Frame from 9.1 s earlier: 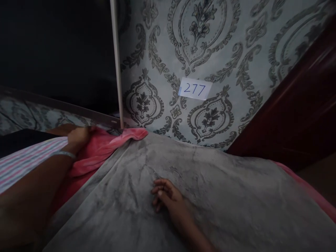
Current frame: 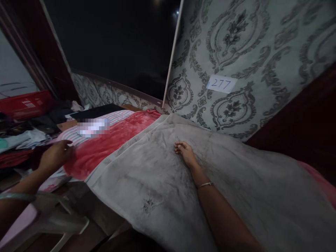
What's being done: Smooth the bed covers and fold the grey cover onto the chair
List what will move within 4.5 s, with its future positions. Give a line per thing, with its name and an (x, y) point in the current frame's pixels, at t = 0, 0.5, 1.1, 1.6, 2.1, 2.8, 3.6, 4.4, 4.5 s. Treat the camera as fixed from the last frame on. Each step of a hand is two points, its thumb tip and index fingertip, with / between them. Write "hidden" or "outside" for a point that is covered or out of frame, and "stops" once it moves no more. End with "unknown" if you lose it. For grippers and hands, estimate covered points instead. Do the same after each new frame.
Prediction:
pink fleece blanket: (108, 142) (123, 131) (123, 131) (123, 131) (123, 131) (153, 131) (154, 121) (146, 114) (146, 114)
grey plush cover: (202, 175) (202, 175) (204, 174) (202, 180) (203, 175) (214, 170) (216, 174) (200, 168) (200, 168)
left hand: (74, 144)/(74, 145) (135, 142)/(133, 142) (167, 122)/(167, 122) (175, 150)/(179, 149) (174, 134)/(174, 136) (165, 114)/(162, 113) (176, 124)/(177, 123) (170, 119)/(169, 120) (161, 112)/(159, 114)
right hand: (176, 145)/(175, 145) (178, 166)/(173, 159) (194, 159)/(194, 152) (198, 152)/(202, 144) (189, 139)/(189, 133) (203, 145)/(203, 143) (203, 143)/(203, 142) (207, 133)/(202, 130) (204, 135)/(201, 131)

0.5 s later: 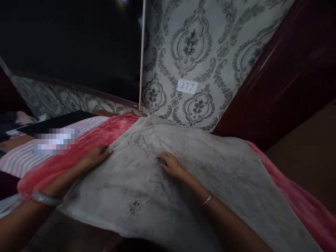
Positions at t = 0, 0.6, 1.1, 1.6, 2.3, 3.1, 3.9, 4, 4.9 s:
pink fleece blanket: (89, 146) (89, 146) (89, 146) (89, 146) (133, 136) (133, 126) (123, 119) stops
grey plush cover: (181, 172) (185, 167) (184, 173) (185, 169) (193, 163) (195, 166) (181, 163) stops
left hand: (114, 149)/(111, 150) (146, 124)/(146, 125) (157, 150)/(160, 149) (154, 135)/(154, 137) (143, 118)/(140, 117) (156, 126)/(157, 125) (148, 122)/(148, 123) (139, 116)/(138, 118) (149, 112)/(149, 112)
right hand: (161, 165)/(155, 159) (174, 155)/(174, 149) (176, 148)/(180, 140) (169, 138)/(167, 133) (180, 141)/(180, 140) (180, 140)/(180, 139) (182, 130)/(178, 128) (180, 132)/(177, 129) (174, 140)/(172, 138)

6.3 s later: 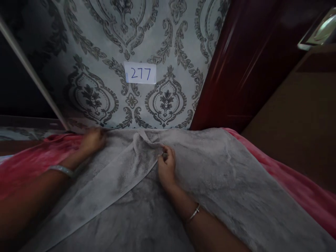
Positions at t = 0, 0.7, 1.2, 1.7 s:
grey plush cover: (171, 189) (165, 193) (166, 203) (168, 213)
right hand: (160, 156)/(159, 147) (163, 155)/(163, 147) (163, 155)/(162, 147) (145, 170)/(142, 161)

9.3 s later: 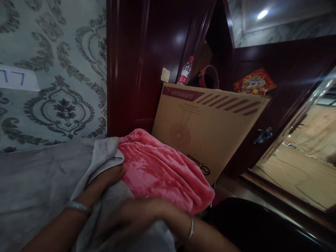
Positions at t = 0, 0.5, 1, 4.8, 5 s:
pink fleece blanket: (160, 170) (160, 170) (142, 167) stops
grey plush cover: (55, 178) (60, 169) stops
left hand: (130, 167)/(129, 164) (112, 151)/(107, 145) (114, 154)/(109, 146) stops
right hand: (117, 216)/(109, 220) (153, 133)/(154, 131) (140, 139)/(140, 137) (145, 136)/(147, 131) (147, 132)/(146, 132)

